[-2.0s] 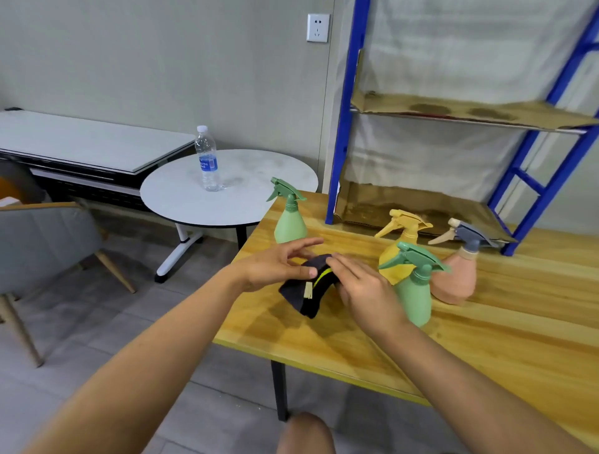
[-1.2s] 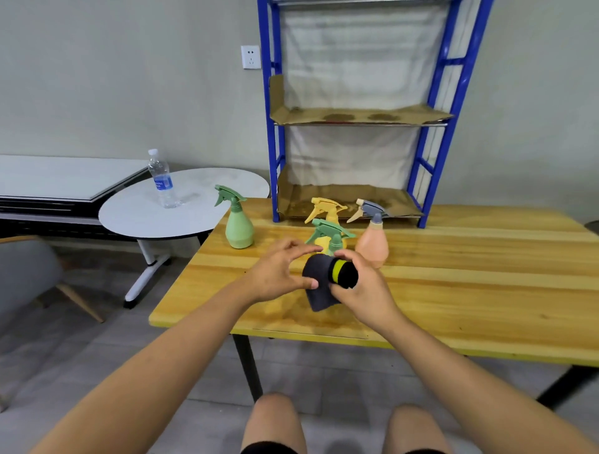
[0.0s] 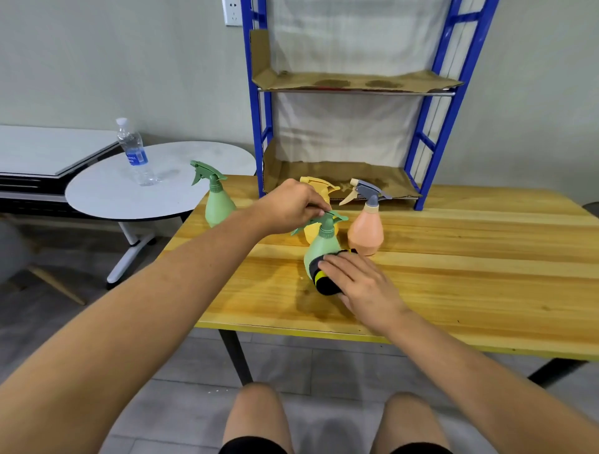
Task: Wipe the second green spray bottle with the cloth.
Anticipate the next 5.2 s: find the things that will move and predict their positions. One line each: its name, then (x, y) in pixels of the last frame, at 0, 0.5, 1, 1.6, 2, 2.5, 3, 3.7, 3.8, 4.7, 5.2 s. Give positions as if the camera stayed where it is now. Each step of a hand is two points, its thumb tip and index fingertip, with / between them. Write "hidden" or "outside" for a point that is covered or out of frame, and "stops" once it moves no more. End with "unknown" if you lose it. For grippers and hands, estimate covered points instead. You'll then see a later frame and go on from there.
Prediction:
dark gray cloth with yellow trim: (328, 273) (327, 265) (314, 253) (330, 288) (339, 288) (340, 275) (341, 255) (320, 240) (309, 252) (324, 242) (336, 253)
green spray bottle: (323, 246) (321, 243) (320, 241) (321, 250) (321, 251) (322, 251) (320, 253) (316, 261) (319, 227) (317, 257) (318, 250)
right hand: (344, 291)/(326, 263) (343, 277)/(326, 247) (330, 261)/(315, 236) (348, 303)/(332, 277) (355, 305)/(336, 278) (360, 283)/(341, 258) (355, 272)/(342, 240) (324, 262)/(325, 227) (319, 269)/(316, 234) (335, 255)/(334, 223) (341, 271)/(341, 236)

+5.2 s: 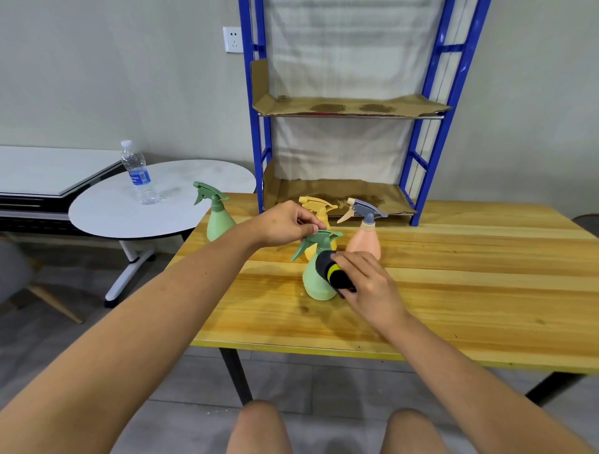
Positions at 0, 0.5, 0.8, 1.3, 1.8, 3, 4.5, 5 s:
dark gray cloth with yellow trim: (334, 271) (342, 254) (323, 223) (324, 221) (326, 298) (318, 280) (306, 317) (310, 301)
green spray bottle: (317, 268) (321, 270) (321, 269) (320, 267) (316, 268) (302, 285) (295, 275) (295, 274)
left hand: (317, 227)/(328, 227) (318, 236)/(315, 223) (313, 242)/(311, 234) (313, 239)/(312, 236) (305, 243)/(306, 237) (315, 248)/(317, 228) (303, 245)/(305, 237) (302, 243)/(304, 237)
right hand: (340, 288)/(339, 254) (348, 267)/(349, 231) (333, 239)/(323, 205) (341, 229)/(325, 202) (345, 317)/(324, 289) (330, 295)/(319, 263) (324, 314)/(300, 303) (327, 307)/(306, 289)

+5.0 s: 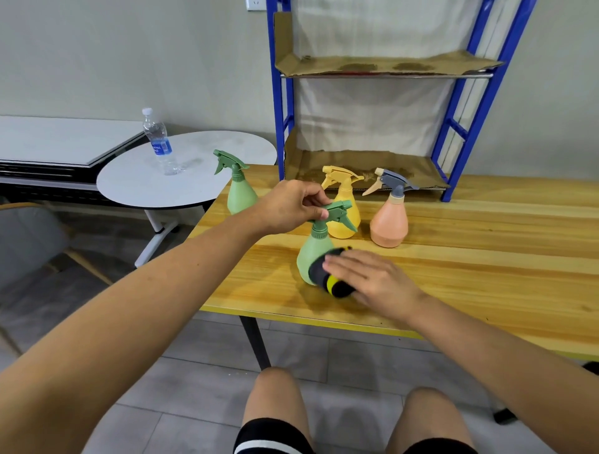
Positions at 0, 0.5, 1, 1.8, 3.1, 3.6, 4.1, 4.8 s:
dark gray cloth with yellow trim: (331, 274) (342, 252) (345, 256) (316, 254) (360, 240) (376, 215) (326, 209) (378, 247)
green spray bottle: (317, 246) (317, 249) (318, 248) (320, 238) (320, 247) (321, 246) (326, 247) (325, 220)
left hand: (326, 214)/(328, 207) (325, 213)/(326, 207) (325, 213)/(327, 206) (323, 207)/(329, 203) (319, 207)/(330, 201) (300, 216)/(312, 204) (325, 264)/(318, 229) (339, 226)/(322, 216)
right hand: (349, 281)/(328, 262) (350, 266)/(341, 237) (362, 278)/(354, 242) (336, 264)/(316, 240) (371, 255)/(372, 218) (382, 231)/(384, 192) (341, 216)/(322, 190) (383, 256)/(384, 223)

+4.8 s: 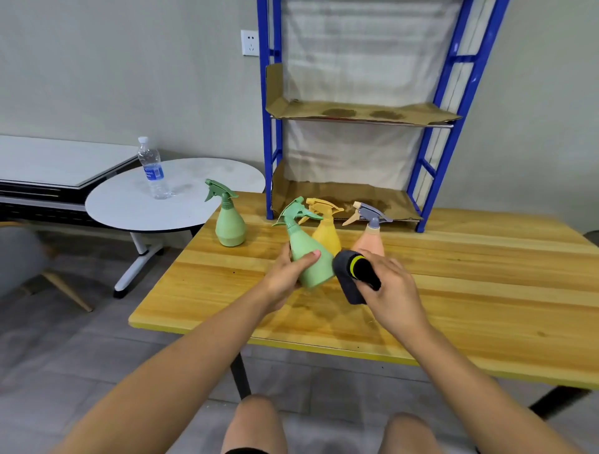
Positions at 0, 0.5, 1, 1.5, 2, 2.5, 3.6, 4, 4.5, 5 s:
dark gray cloth with yellow trim: (355, 274) (357, 271) (353, 272) (358, 271) (325, 288) (317, 291) (333, 288) (320, 283) (312, 281) (307, 276)
green spray bottle: (307, 248) (310, 240) (312, 238) (312, 239) (310, 235) (313, 236) (314, 239) (306, 236) (288, 236) (283, 234)
left hand: (319, 254)/(305, 244) (320, 241)/(308, 232) (321, 240)/(317, 232) (317, 241)/(315, 234) (329, 240)/(320, 235) (328, 241)/(314, 231) (314, 223)/(316, 232) (303, 215)/(307, 228) (286, 217)/(289, 227) (285, 219)/(286, 228)
right hand: (360, 283)/(360, 252) (354, 276)/(358, 255) (351, 273)/(357, 263) (357, 281)/(363, 254) (343, 294)/(327, 275) (335, 299)/(318, 278) (351, 296)/(335, 275) (341, 286)/(322, 271) (331, 281)/(310, 267) (323, 279)/(305, 264)

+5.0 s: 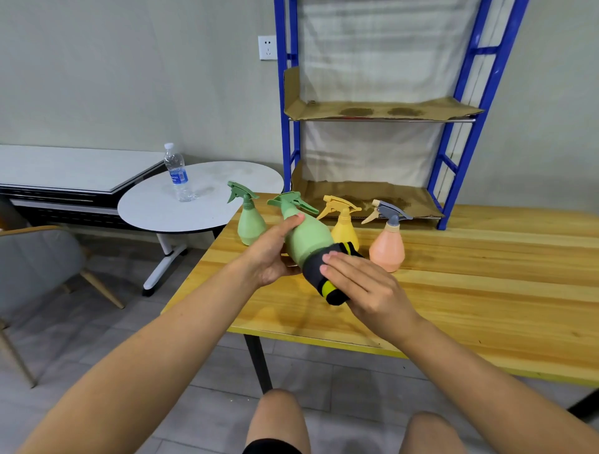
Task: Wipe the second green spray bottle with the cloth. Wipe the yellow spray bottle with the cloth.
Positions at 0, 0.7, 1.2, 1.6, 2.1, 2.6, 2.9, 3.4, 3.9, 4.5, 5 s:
dark gray cloth with yellow trim: (328, 273) (315, 272) (298, 269) (306, 261) (363, 261) (359, 278) (343, 277) (335, 284) (326, 281) (334, 286) (347, 306)
green spray bottle: (304, 232) (257, 242) (232, 228) (236, 224) stops
yellow spray bottle: (343, 227) (343, 227) (343, 227) (343, 227) (344, 231) (340, 253) (335, 264) (336, 260) (336, 257) (336, 260) (337, 264)
left hand: (305, 218)/(306, 227) (272, 249)/(253, 237) (251, 240)/(226, 232) (254, 250)/(232, 243) (345, 203)/(344, 190) (349, 225)/(351, 220) (350, 237)/(347, 234) (346, 233)/(346, 234) (346, 233)/(346, 234) (347, 233)/(346, 234) (343, 236)/(347, 232)
right hand: (343, 276)/(326, 261) (331, 283)/(310, 263) (316, 285)/(294, 261) (321, 284)/(305, 255) (375, 288)/(363, 251) (372, 302)/(359, 266) (357, 298)/(344, 264) (353, 302)/(338, 274) (339, 288)/(325, 267) (346, 301)/(329, 282) (364, 321)/(340, 299)

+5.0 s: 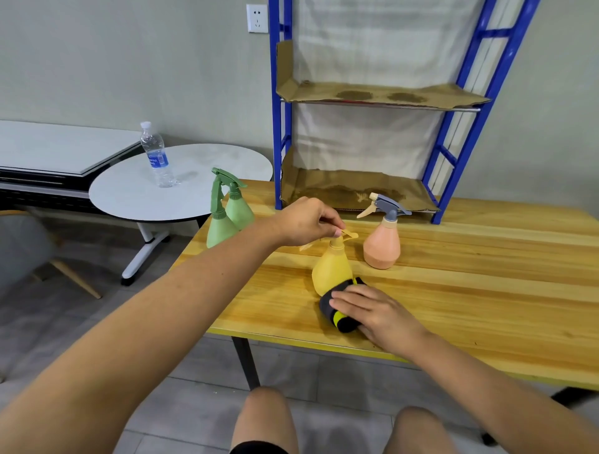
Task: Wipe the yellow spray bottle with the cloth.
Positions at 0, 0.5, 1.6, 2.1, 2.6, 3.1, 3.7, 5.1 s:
dark gray cloth with yellow trim: (341, 307) (348, 303) (345, 262) (329, 255) (322, 259) (347, 254) (353, 253) (351, 218)
left hand: (339, 233)/(343, 229) (341, 232)/(346, 229) (335, 215)/(342, 217) (334, 222)/(334, 231) (331, 220)/(333, 228) (334, 221)/(335, 231) (334, 222)/(326, 238) (330, 236)/(321, 238)
right hand: (359, 322)/(334, 300) (366, 311)/(343, 285) (351, 278)/(349, 244) (339, 273)/(336, 240) (333, 277)/(324, 246) (352, 269)/(352, 236) (359, 272)/(360, 238) (357, 226)/(342, 198)

